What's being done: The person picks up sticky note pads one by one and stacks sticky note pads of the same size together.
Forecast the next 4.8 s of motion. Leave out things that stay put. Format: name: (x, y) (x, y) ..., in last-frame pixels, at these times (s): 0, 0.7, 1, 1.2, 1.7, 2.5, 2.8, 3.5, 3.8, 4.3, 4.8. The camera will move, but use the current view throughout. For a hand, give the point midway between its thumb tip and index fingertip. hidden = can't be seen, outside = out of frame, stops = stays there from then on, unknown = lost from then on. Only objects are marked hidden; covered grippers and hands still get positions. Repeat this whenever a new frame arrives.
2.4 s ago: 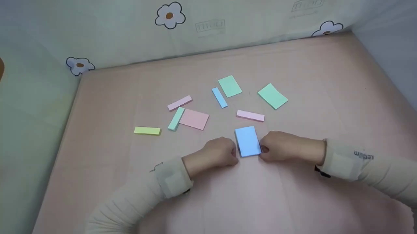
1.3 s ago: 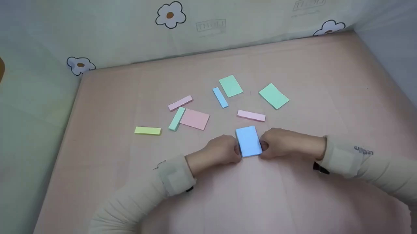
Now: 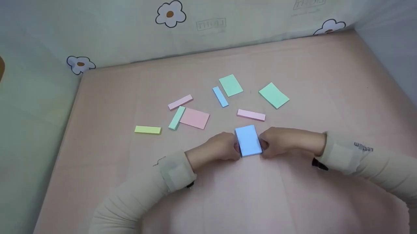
wide pink sticky note pad: (195, 118) (195, 118) (195, 118) (195, 118) (195, 118) (195, 118) (195, 118) (198, 119) (202, 123) (205, 127) (206, 124)
left hand: (233, 158) (232, 161) (234, 162) (235, 163) (235, 162) (192, 129) (183, 119) (195, 121) (200, 124) (203, 127) (202, 128)
right hand: (263, 155) (269, 153) (267, 155) (266, 155) (267, 154) (288, 121) (299, 116) stops

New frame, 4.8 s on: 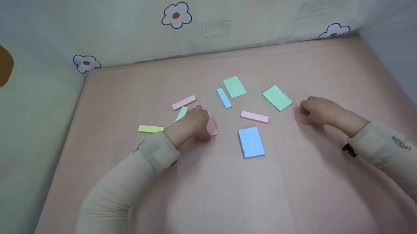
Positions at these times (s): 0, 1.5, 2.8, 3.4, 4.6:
wide pink sticky note pad: (210, 124) (234, 129) (256, 143) stops
left hand: (205, 129) (233, 133) (253, 144) (256, 143) (257, 144)

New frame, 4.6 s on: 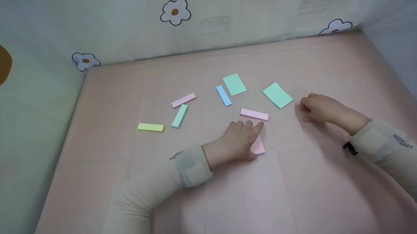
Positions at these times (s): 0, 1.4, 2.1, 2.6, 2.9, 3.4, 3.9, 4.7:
wide pink sticky note pad: (256, 142) (256, 142) (255, 142) (256, 141) (256, 143) (252, 140) (235, 132) (223, 126)
left hand: (257, 142) (255, 142) (254, 142) (255, 142) (255, 141) (252, 138) (235, 131) (221, 127)
right hand: (301, 118) (302, 117) (301, 118) (296, 122) (267, 153) (258, 155) (242, 145) (226, 141)

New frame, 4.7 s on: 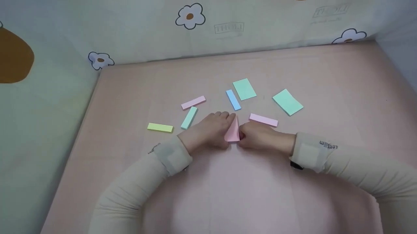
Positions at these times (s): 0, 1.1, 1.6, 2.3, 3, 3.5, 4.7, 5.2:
left hand: (230, 131) (230, 131) (215, 144) (217, 145) (218, 146) (216, 148) stops

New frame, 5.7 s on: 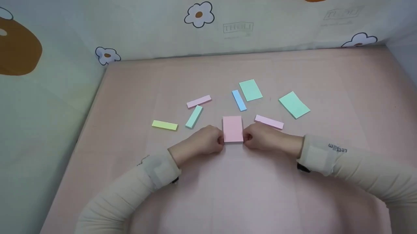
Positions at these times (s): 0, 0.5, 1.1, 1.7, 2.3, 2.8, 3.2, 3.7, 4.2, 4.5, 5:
left hand: (220, 149) (221, 149) (223, 148) (222, 148) (222, 148) (217, 144) (193, 117) (188, 120) stops
right hand: (242, 147) (242, 147) (240, 147) (242, 147) (243, 147) (254, 131) (285, 106) (291, 109) (286, 110) stops

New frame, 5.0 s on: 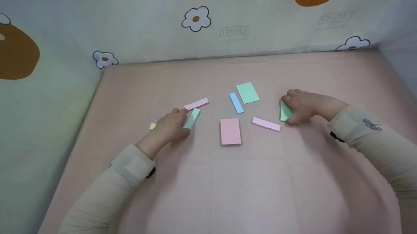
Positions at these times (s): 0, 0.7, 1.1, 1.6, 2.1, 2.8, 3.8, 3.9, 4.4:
wide green sticky note pad: (288, 110) (288, 109) (285, 109) (256, 120) (228, 130) stops
right hand: (282, 113) (283, 112) (277, 112) (248, 121) (223, 133) (222, 134) (219, 133) stops

